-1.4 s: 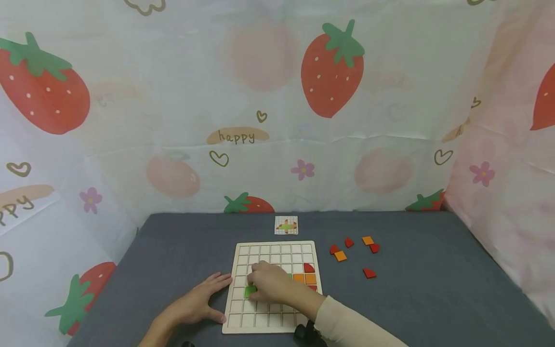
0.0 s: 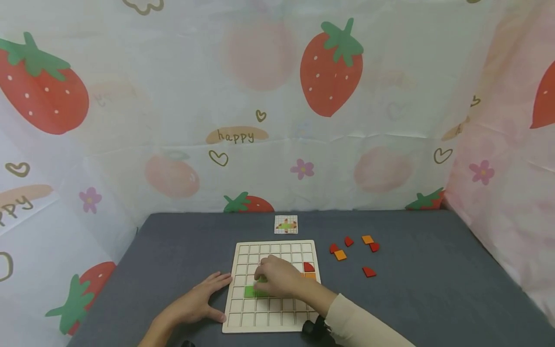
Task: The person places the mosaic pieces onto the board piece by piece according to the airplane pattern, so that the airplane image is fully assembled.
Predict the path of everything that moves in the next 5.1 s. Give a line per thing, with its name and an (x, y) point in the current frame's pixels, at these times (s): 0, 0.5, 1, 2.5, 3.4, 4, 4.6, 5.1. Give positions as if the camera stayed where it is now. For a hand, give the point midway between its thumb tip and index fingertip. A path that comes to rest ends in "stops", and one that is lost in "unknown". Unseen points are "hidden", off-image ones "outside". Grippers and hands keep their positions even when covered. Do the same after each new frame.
right hand: (254, 277) (278, 269) (305, 262) (354, 263) stops

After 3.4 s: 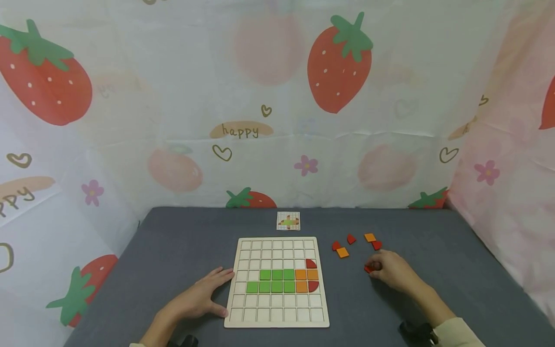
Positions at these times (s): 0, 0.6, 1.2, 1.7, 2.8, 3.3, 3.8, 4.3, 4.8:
red quarter-circle tile: (370, 268) (371, 269) (370, 270) (367, 269) (345, 256) (327, 248) (302, 248) (281, 255) (267, 259)
right hand: (358, 266) (360, 266) (359, 266) (357, 265) (337, 252) (320, 245) (297, 246) (278, 251) (265, 256)

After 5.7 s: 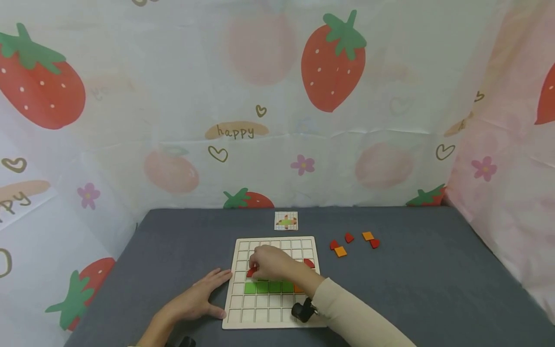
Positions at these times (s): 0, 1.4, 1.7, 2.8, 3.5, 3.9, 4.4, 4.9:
right hand: (250, 268) (252, 266) (263, 260) (333, 235) (339, 236) stops

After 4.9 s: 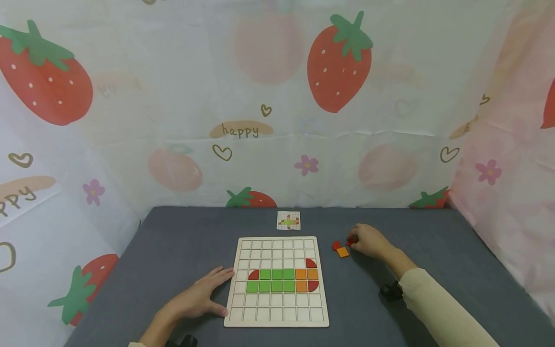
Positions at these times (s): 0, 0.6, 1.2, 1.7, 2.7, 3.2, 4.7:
red quarter-circle tile: (351, 239) (350, 238) (335, 237) (318, 240) (262, 262) (249, 274) (239, 286)
right hand: (341, 239) (338, 240) (327, 236) (311, 239) (260, 258) (247, 268) (242, 282)

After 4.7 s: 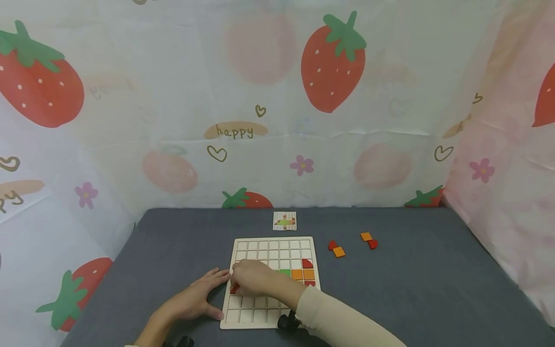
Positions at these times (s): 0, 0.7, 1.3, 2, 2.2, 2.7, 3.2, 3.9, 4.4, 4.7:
right hand: (238, 283) (238, 284) (237, 276) (274, 252) (289, 247) (316, 240) (340, 236) (353, 234) stops

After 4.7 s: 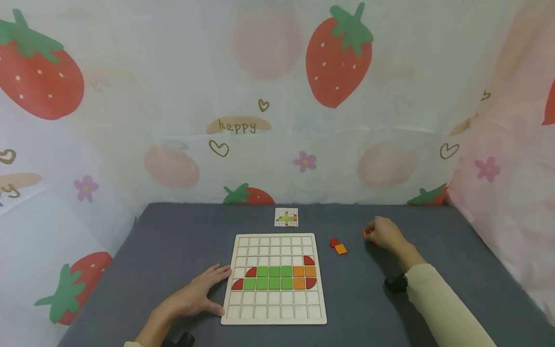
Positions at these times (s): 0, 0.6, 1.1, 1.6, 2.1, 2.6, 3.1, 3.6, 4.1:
orange square tile: (367, 233) (367, 233) (367, 232) (355, 232) (337, 234) (324, 236) (306, 240) (289, 246) (279, 253)
right hand: (356, 232) (356, 232) (355, 232) (344, 230) (328, 231) (315, 234) (297, 238) (282, 244) (273, 250)

